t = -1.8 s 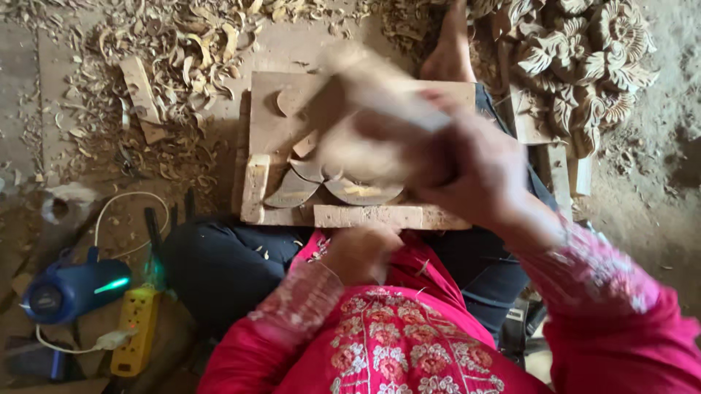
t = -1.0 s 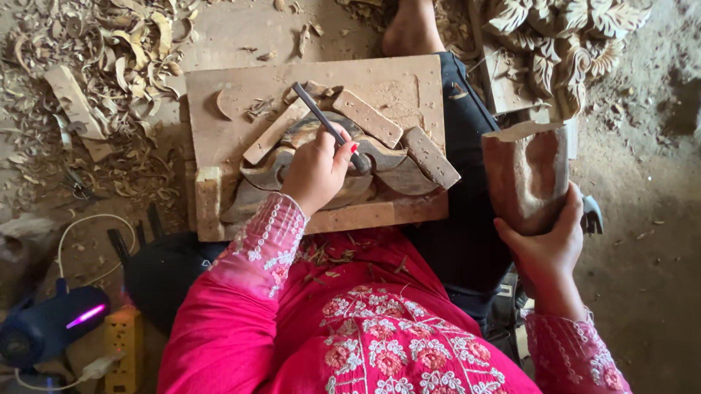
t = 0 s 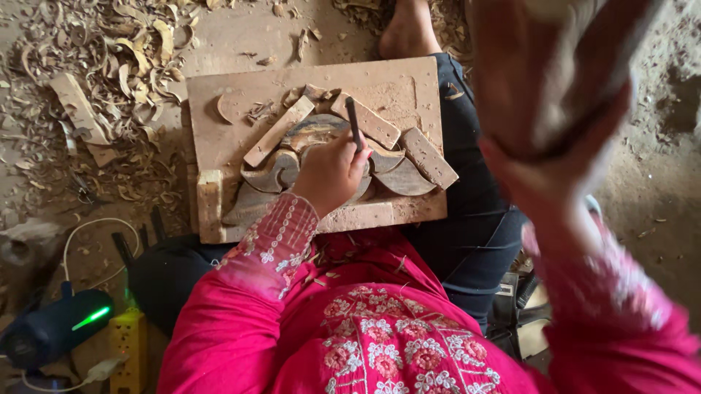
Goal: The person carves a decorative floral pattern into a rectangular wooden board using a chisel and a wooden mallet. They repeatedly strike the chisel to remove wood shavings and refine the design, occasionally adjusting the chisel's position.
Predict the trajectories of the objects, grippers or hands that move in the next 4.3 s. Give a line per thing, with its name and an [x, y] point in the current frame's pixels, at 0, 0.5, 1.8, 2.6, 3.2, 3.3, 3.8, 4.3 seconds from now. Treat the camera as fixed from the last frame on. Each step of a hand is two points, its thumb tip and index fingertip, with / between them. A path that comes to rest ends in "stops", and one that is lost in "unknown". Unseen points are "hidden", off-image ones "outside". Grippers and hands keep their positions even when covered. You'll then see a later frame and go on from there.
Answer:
wooden block mallet: [553, 71] [425, 71] [409, 199] [417, 200] [415, 199] [419, 203] [415, 203] [410, 202]
dark narrow steel chisel: [355, 129] [361, 140] [87, 318] [88, 311] stops
long steel chisel with flared blade: [124, 252] [124, 252] [124, 252] [124, 252] [119, 270] [102, 277] [108, 270] hidden
left hand: [368, 150]/[360, 145] [368, 164]/[364, 162] [128, 277]/[131, 278] [141, 278]/[120, 282] [140, 276]/[142, 279] [121, 283]/[128, 282] [131, 279]/[116, 271] [150, 290]/[140, 294]
right hand: [489, 142]/[595, 85] [469, 112]/[496, 53] [411, 244]/[442, 184] [415, 245]/[451, 185] [414, 246]/[452, 187] [416, 246]/[454, 187] [414, 247]/[451, 188] [412, 248]/[445, 185]

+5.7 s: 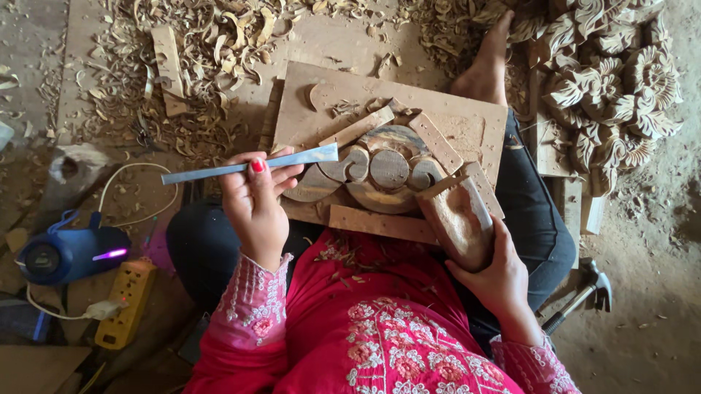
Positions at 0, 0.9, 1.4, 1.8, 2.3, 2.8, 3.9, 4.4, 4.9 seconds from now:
wooden block mallet: [458, 221] [464, 223] [545, 223] [581, 239] [561, 194] [471, 162] [397, 61] [462, 7] [378, 112]
long steel chisel with flared blade: [252, 165] [389, 205] [392, 198] [389, 198] [389, 181] [366, 166] [335, 136] [326, 127] [328, 136]
left hand: [260, 161]/[262, 155] [415, 209]/[391, 205] [414, 206]/[389, 206] [410, 204]/[390, 205] [403, 181]/[390, 191] [398, 155]/[378, 176] [341, 123]/[349, 132] [329, 127]/[337, 128] [331, 129]/[336, 135]
right hand: [448, 263]/[496, 215] [452, 266]/[499, 216] [496, 278]/[575, 218] [501, 280]/[556, 214] [483, 246]/[504, 205] [473, 210]/[514, 145] [410, 127]/[421, 71] [396, 115]/[401, 69] [402, 113]/[400, 82]

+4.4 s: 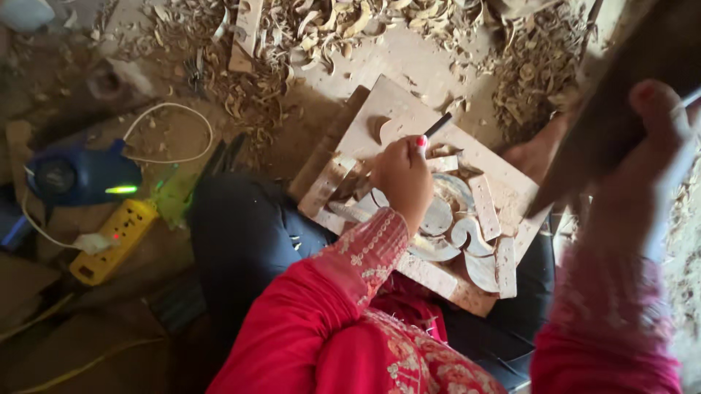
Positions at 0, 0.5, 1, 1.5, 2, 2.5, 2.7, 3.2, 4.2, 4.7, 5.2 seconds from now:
wooden block mallet: [624, 98] [480, 152] [546, 151] [548, 177] [497, 240] [491, 251] [491, 247] [625, 180] [494, 253] [494, 269] [605, 302]
long steel chisel with flared blade: [416, 144] [414, 154] [422, 173] [429, 180] [442, 255] [344, 144] [355, 141] [384, 149] [359, 138] [446, 259] [446, 226]
left hand: [416, 145]/[421, 148] [417, 148]/[417, 154] [427, 163]/[425, 173] [430, 177]/[423, 189] [457, 270]/[454, 267] [356, 151]/[352, 147] [366, 145]/[360, 141] [392, 160]/[389, 159] [372, 148]/[375, 149] [458, 271]/[438, 255] [459, 227]/[442, 227]
right hand: [512, 166]/[523, 123] [511, 164]/[509, 133] [529, 194]/[546, 136] [513, 224]/[536, 163] [479, 274]/[540, 230] [463, 283]/[529, 257] [466, 284]/[530, 257] [504, 227]/[589, 189] [483, 290]/[533, 251] [468, 308]/[530, 271] [492, 306]/[586, 256]

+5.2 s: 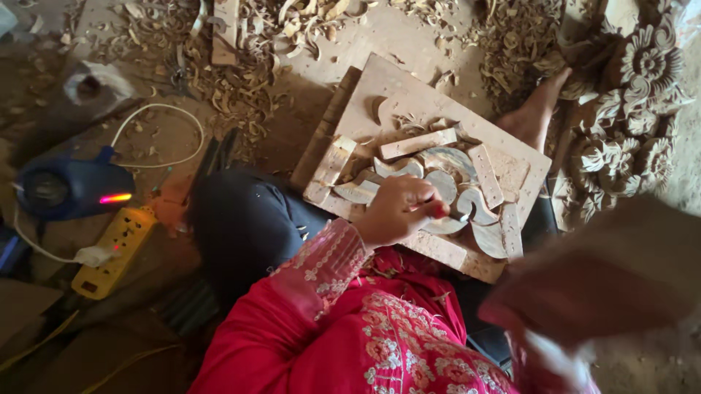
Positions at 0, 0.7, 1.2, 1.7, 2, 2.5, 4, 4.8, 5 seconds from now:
wooden block mallet: [592, 274] [481, 187] [566, 201] [617, 193] [597, 150] [499, 137] [591, 70] [503, 86] [573, 58]
long steel chisel with flared blade: [433, 209] [405, 179] [452, 211] [426, 170] [430, 165] [414, 148] [411, 122] [404, 109] [402, 113]
left hand: [446, 209]/[429, 211] [436, 178]/[426, 182] [470, 220]/[442, 210] [459, 170]/[442, 179] [462, 158]/[446, 170] [444, 135]/[433, 147] [426, 107]/[421, 120] [410, 101]/[408, 117] [411, 101]/[408, 116]
right hand: [482, 285]/[572, 229] [465, 266]/[542, 181] [504, 269]/[606, 190] [542, 249]/[642, 199] [521, 197]/[617, 167] [501, 184]/[581, 134] [534, 149]/[644, 90] [484, 133]/[517, 89] [492, 127]/[573, 75]

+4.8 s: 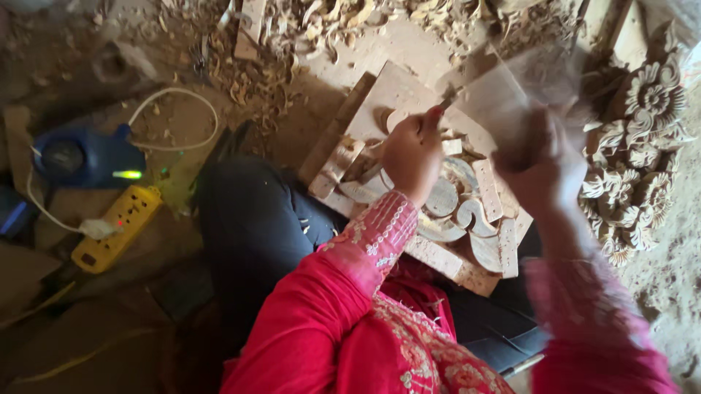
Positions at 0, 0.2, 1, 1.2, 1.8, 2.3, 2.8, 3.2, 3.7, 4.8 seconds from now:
wooden block mallet: [526, 104] [598, 82] [497, 141] [523, 141] [580, 158] [518, 184] [498, 232] [497, 235] [497, 235] [503, 32]
long steel chisel with flared blade: [429, 118] [427, 122] [426, 142] [427, 141] [430, 152] [428, 164] [455, 257] [469, 263] [357, 123] [395, 129]
left hand: [437, 111]/[431, 126] [437, 110]/[431, 125] [445, 127]/[425, 145] [443, 131]/[422, 151] [457, 146]/[433, 162] [455, 162]/[428, 170] [483, 269]/[461, 255] [486, 275]/[476, 263] [370, 127]/[363, 121] [397, 138]/[398, 132]
right hand: [503, 148]/[541, 107] [514, 142]/[596, 98] [487, 177]/[540, 131] [488, 179]/[534, 144] [515, 197]/[599, 168] [479, 225]/[556, 192] [472, 266]/[533, 232] [465, 269]/[533, 242] [467, 270]/[536, 243] [488, 75]/[520, 5]

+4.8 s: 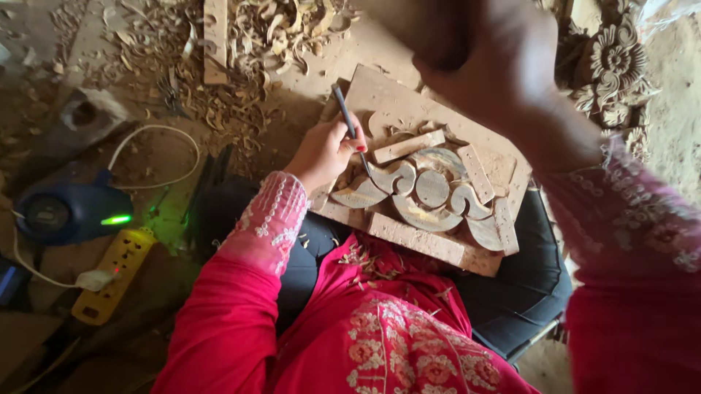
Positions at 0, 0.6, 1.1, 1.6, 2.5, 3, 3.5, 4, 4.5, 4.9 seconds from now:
wooden block mallet: [427, 24] [485, 172] [519, 218] [570, 196] [571, 172] [508, 182] [497, 157] [536, 164] [506, 118] [489, 115]
long steel chisel with flared blade: [353, 131] [312, 120] [417, 211] [412, 185] [420, 181] [408, 176] [406, 166] [414, 166] [403, 142] [397, 134]
left hand: [357, 139]/[356, 134] [326, 128]/[331, 130] [444, 225]/[427, 222] [434, 180]/[419, 190] [440, 184]/[417, 192] [422, 172]/[415, 184] [422, 162]/[415, 171] [443, 161]/[421, 175] [418, 126]/[413, 145] [413, 118]/[412, 141]
right hand: [424, 67]/outside [474, 226]/[532, 168] [493, 263]/[554, 216] [489, 258]/[558, 183] [517, 266]/[628, 184] [478, 255]/[553, 163] [471, 227]/[536, 127] [500, 241]/[582, 143] [497, 177]/[558, 124] [494, 168]/[548, 118]

